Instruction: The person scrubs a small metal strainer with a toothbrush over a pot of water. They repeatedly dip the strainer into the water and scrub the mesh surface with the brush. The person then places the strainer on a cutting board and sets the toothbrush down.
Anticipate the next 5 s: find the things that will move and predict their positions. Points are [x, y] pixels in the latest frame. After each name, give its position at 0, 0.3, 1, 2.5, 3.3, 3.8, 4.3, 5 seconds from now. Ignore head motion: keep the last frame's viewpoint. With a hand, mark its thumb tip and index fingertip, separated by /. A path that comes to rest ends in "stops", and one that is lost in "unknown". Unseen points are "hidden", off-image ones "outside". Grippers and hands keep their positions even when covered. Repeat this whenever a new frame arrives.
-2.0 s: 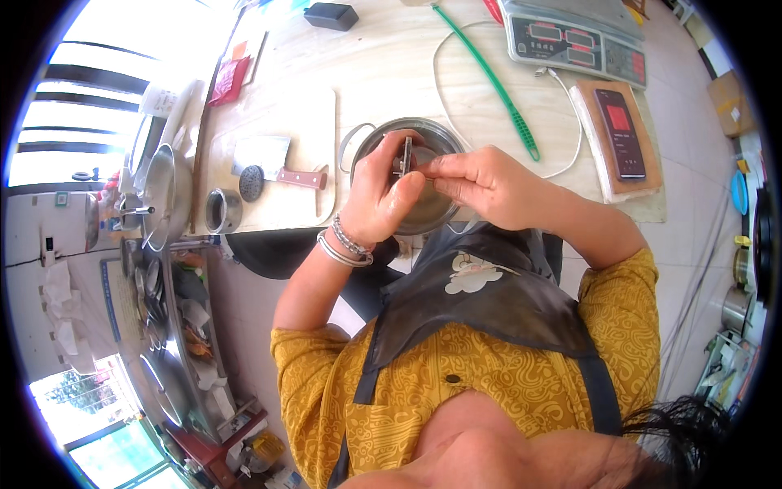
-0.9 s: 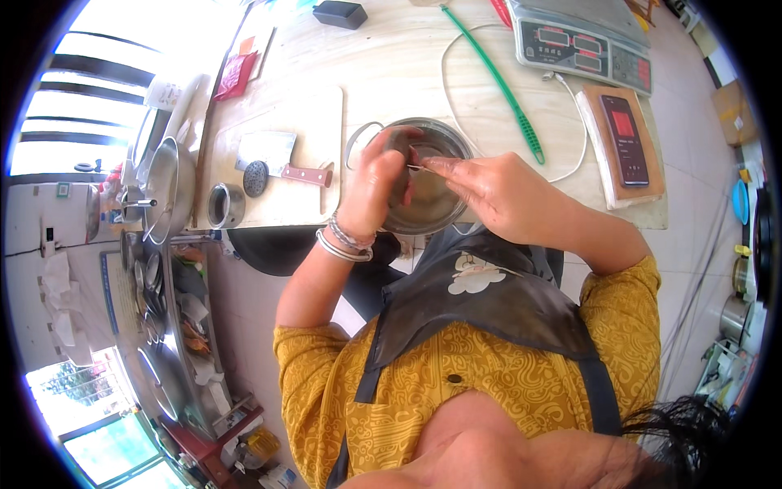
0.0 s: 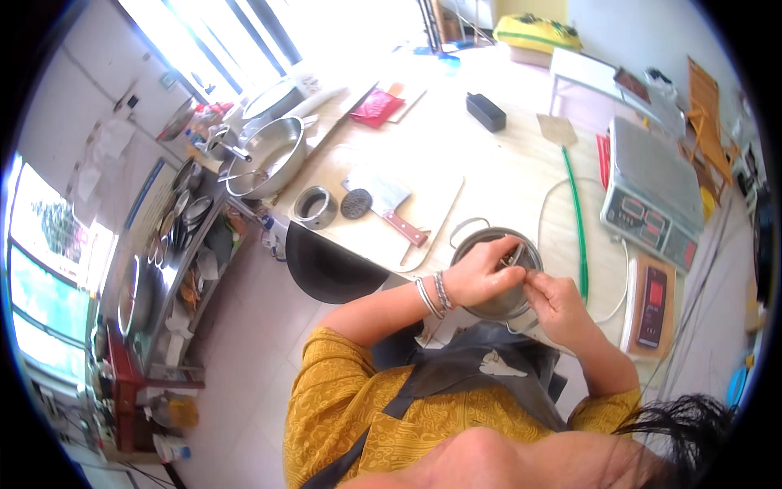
round brownish metal strainer disc: [514, 258] [520, 260] [487, 263] [488, 267] [487, 264] [492, 274] [487, 258] [492, 271]
thin metal cleaning pick: [528, 276] [537, 273] [506, 264] [500, 263] [500, 266] [502, 272] [506, 273] [501, 268]
left hand: [518, 274]/[525, 248] [525, 290]/[537, 242] [472, 223]/[524, 253] [474, 225]/[524, 259] [477, 224]/[523, 259] [494, 248]/[523, 268] [489, 238]/[517, 249] [484, 230]/[529, 264]
right hand: [529, 287]/[518, 275] [540, 284]/[526, 273] [521, 288]/[506, 255] [515, 291]/[506, 253] [518, 293]/[506, 257] [520, 297]/[509, 264] [521, 298]/[513, 269] [512, 302]/[509, 259]

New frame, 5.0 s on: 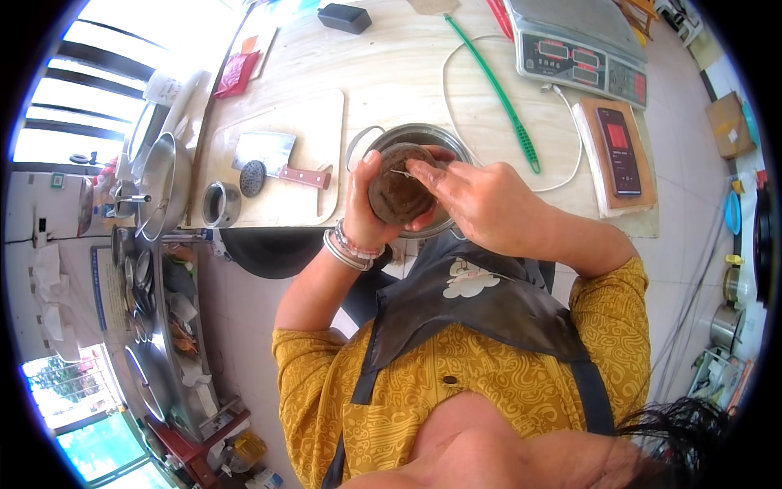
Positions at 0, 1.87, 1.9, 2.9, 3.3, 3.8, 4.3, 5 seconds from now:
round brownish metal strainer disc: [402, 185] [399, 179] [400, 180] [395, 169] [402, 180] [417, 163] [400, 179] [421, 160]
thin metal cleaning pick: [412, 176] [416, 173] [415, 172] [429, 181] [411, 173] [437, 187] [411, 174] [419, 175]
left hand: [366, 144]/[446, 156] [362, 142]/[435, 149] [363, 142]/[439, 151] [392, 157]/[422, 140] [358, 136]/[444, 149] [431, 176]/[431, 148] [338, 134]/[440, 149] [422, 174]/[434, 147]
right hand: [445, 208]/[416, 161] [449, 196]/[424, 165] [448, 196]/[422, 164] [458, 197]/[434, 172] [449, 195]/[418, 159] [452, 202]/[424, 177] [449, 196]/[420, 163] [447, 204]/[424, 182]

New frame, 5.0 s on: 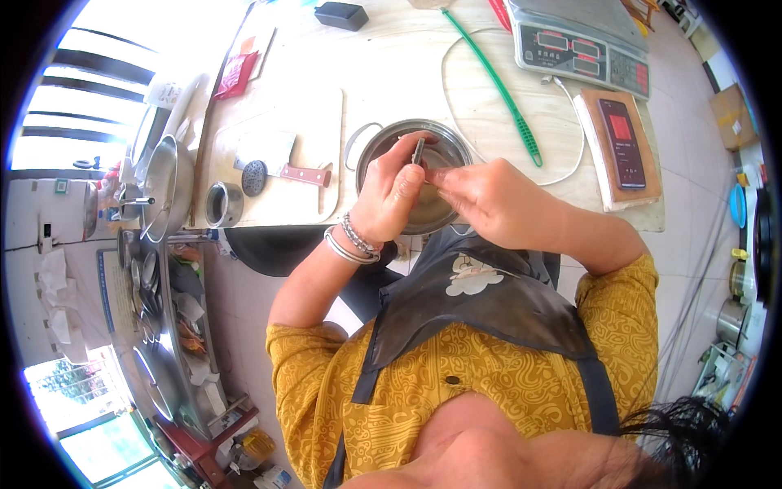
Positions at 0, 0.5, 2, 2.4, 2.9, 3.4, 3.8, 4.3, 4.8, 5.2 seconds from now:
round brownish metal strainer disc: [418, 155] [400, 170] [394, 172] [402, 180] [404, 183] [417, 151] [428, 151] [405, 154] [423, 177] [425, 179]
thin metal cleaning pick: [417, 170] [423, 170] [425, 173] [411, 173] [409, 178] [449, 176] [446, 176] [441, 176] [471, 183] [458, 188]
left hand: [418, 170]/[433, 142] [380, 139]/[436, 144] [351, 130]/[434, 143] [339, 135]/[437, 153] [346, 141]/[439, 154] [427, 167]/[425, 124] [448, 177]/[431, 124] [431, 185]/[421, 131] [440, 199]/[406, 149] [440, 203]/[409, 151]
right hand: [445, 199]/[422, 178] [457, 191]/[434, 164] [456, 192]/[435, 166] [449, 191]/[423, 158] [447, 191]/[423, 161] [462, 187]/[439, 169] [468, 181]/[453, 173] [461, 190]/[447, 173] [487, 191]/[479, 180] [472, 192]/[471, 181]

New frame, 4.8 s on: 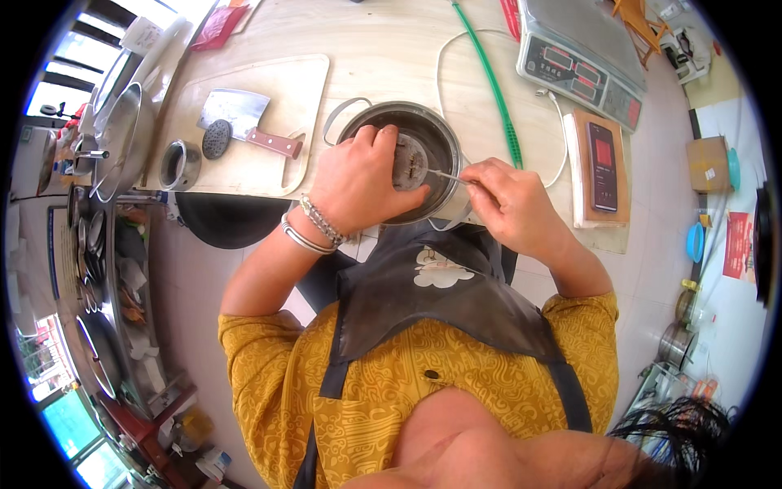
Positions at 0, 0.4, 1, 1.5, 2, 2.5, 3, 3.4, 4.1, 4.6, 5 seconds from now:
thin metal cleaning pick: [457, 178] [443, 181] [429, 148] [445, 148] [460, 150] [471, 155] [481, 154] [480, 150] [484, 145] stops
left hand: [419, 189]/[392, 131] [419, 193]/[394, 133] [407, 197]/[391, 136] [401, 194]/[382, 169] [402, 183]/[398, 165] [417, 179]/[414, 170] [423, 179]/[418, 167] [414, 170]/[412, 163] [414, 164]/[415, 156] [418, 161]/[418, 153] [414, 165]/[414, 158]
right hand: [473, 189]/[467, 176] [456, 187]/[458, 177] [455, 162]/[454, 153] [442, 158]/[442, 154] [476, 160]/[477, 148] [489, 163]/[489, 154] [494, 163]/[494, 154] [493, 157]/[491, 152] [499, 152]/[495, 146] [500, 154]/[497, 149] [502, 158]/[499, 153]

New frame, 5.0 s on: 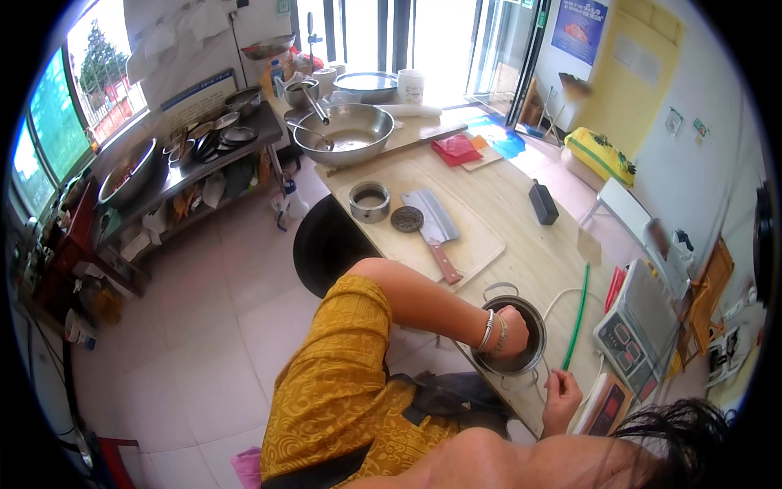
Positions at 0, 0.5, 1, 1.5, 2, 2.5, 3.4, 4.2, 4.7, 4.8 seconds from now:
round brownish metal strainer disc: hidden hidden [512, 331] [526, 310] [522, 307] [526, 316] [459, 237] hidden hidden hidden
left hand: [499, 348]/[500, 344] [490, 342]/[489, 339] [489, 331]/[479, 325] [507, 290]/[518, 297] [499, 271]/[529, 294] [523, 317]/[532, 310] [466, 247]/[465, 229] [417, 228]/[405, 216] [467, 267]/[468, 260] [490, 336]/[487, 333]

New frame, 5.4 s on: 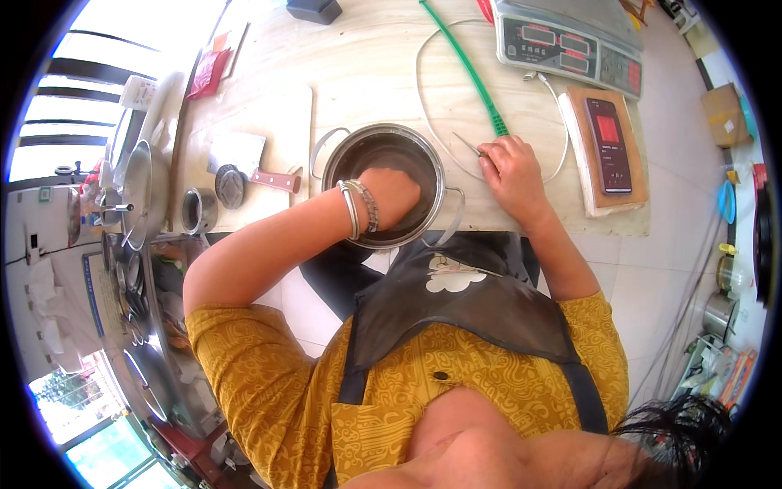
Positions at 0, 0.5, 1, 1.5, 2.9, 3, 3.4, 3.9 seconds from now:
thin metal cleaning pick: [470, 147] [469, 148] [470, 148] [477, 144] [477, 136] [476, 134] [477, 129] [477, 122]
dark metal ring: hidden [390, 166] [364, 178] [384, 183] [223, 186] stops
left hand: [397, 209]/[393, 206] [380, 189]/[371, 190] [355, 171]/[354, 179] [395, 206]/[387, 199] [275, 173]/[266, 167] [275, 172]/[266, 167] [275, 169]/[266, 162] [277, 163]/[269, 157]
right hand: [482, 162]/[483, 152] [482, 161]/[481, 151] [481, 161]/[481, 150] [491, 156]/[488, 146] [492, 145]/[490, 138] [492, 145]/[490, 137] [491, 138]/[489, 132] [490, 130]/[490, 126]

